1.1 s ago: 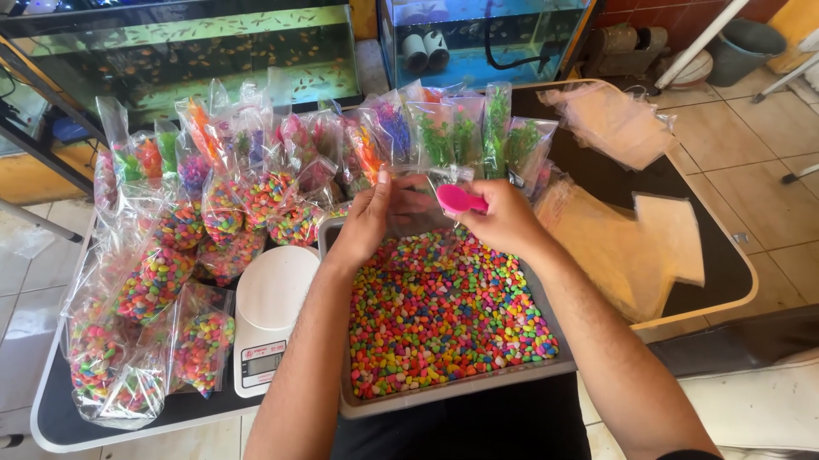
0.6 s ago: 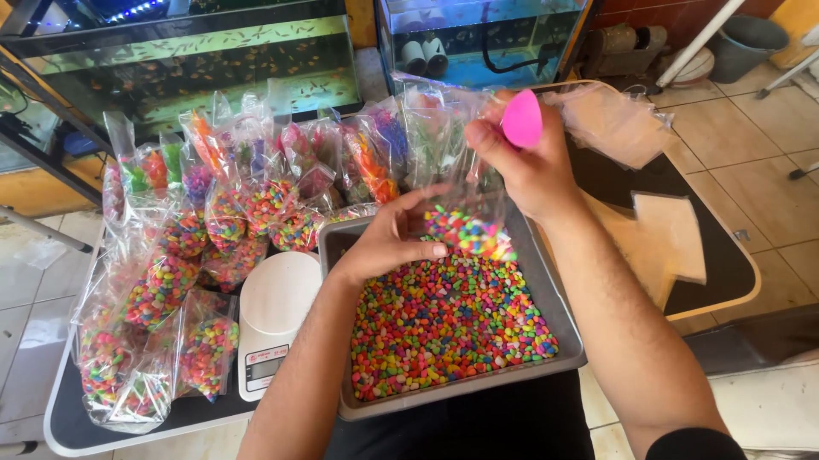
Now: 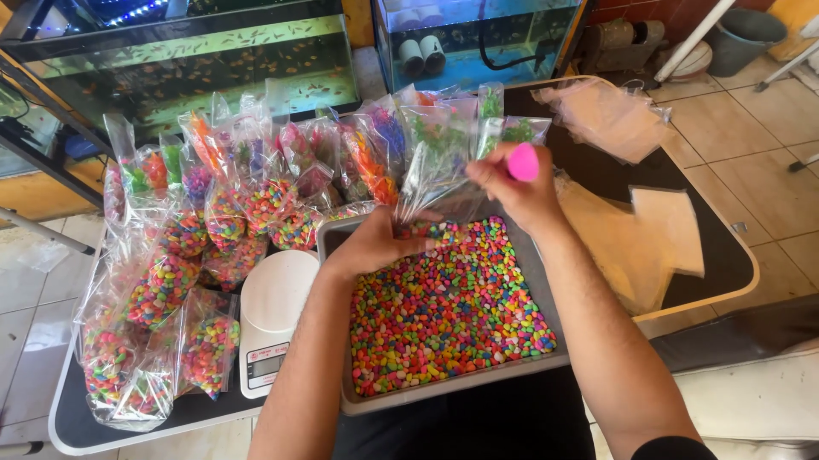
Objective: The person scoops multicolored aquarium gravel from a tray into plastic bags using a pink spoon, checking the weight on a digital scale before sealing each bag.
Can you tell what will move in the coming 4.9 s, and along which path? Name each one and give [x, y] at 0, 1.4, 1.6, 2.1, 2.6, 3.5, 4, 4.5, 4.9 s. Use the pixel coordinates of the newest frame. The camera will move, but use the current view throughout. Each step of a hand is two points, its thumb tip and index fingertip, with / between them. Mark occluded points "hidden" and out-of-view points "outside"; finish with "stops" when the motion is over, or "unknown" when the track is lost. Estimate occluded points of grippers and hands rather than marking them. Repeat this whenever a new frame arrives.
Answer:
pink plastic spoon: [522, 162] [469, 211] [461, 256] [458, 205] [498, 279] [421, 306] [417, 206] [423, 188] [419, 187]
clear plastic bag with a little gravel: [438, 198] [424, 230] [421, 228] [423, 228] [417, 228] [415, 226] [422, 234] stops
left hand: [431, 248]/[439, 220] [398, 182]/[410, 198] [399, 180]/[410, 197] [397, 177]/[406, 189] [399, 180]/[405, 179] [398, 179]/[401, 184] [396, 186]/[401, 175] stops
right hand: [467, 167]/[481, 184] [479, 205]/[466, 193] [424, 243]/[426, 220] [451, 249]/[452, 199] [521, 290]/[518, 287] [441, 290]/[442, 314] [442, 191]/[456, 219] [446, 182]/[461, 211] [445, 186]/[447, 203]

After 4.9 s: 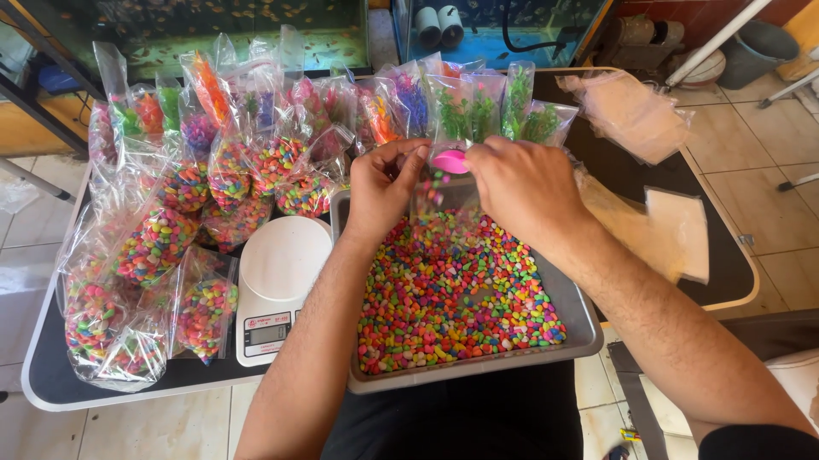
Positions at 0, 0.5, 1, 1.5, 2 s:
pink plastic spoon: [453, 161] [488, 304] [418, 285] [425, 293] [485, 234]
clear plastic bag with a little gravel: [444, 211] [464, 203] [431, 200] [433, 204] [436, 216]
left hand: [422, 151]/[427, 142] [447, 157]/[451, 149] [422, 155]/[425, 145] [427, 163]/[435, 141] [441, 181]/[453, 169]
right hand: [482, 163]/[480, 181] [507, 280]/[507, 297] [428, 283]/[410, 282] [444, 275]/[434, 289] [508, 219]/[523, 251]

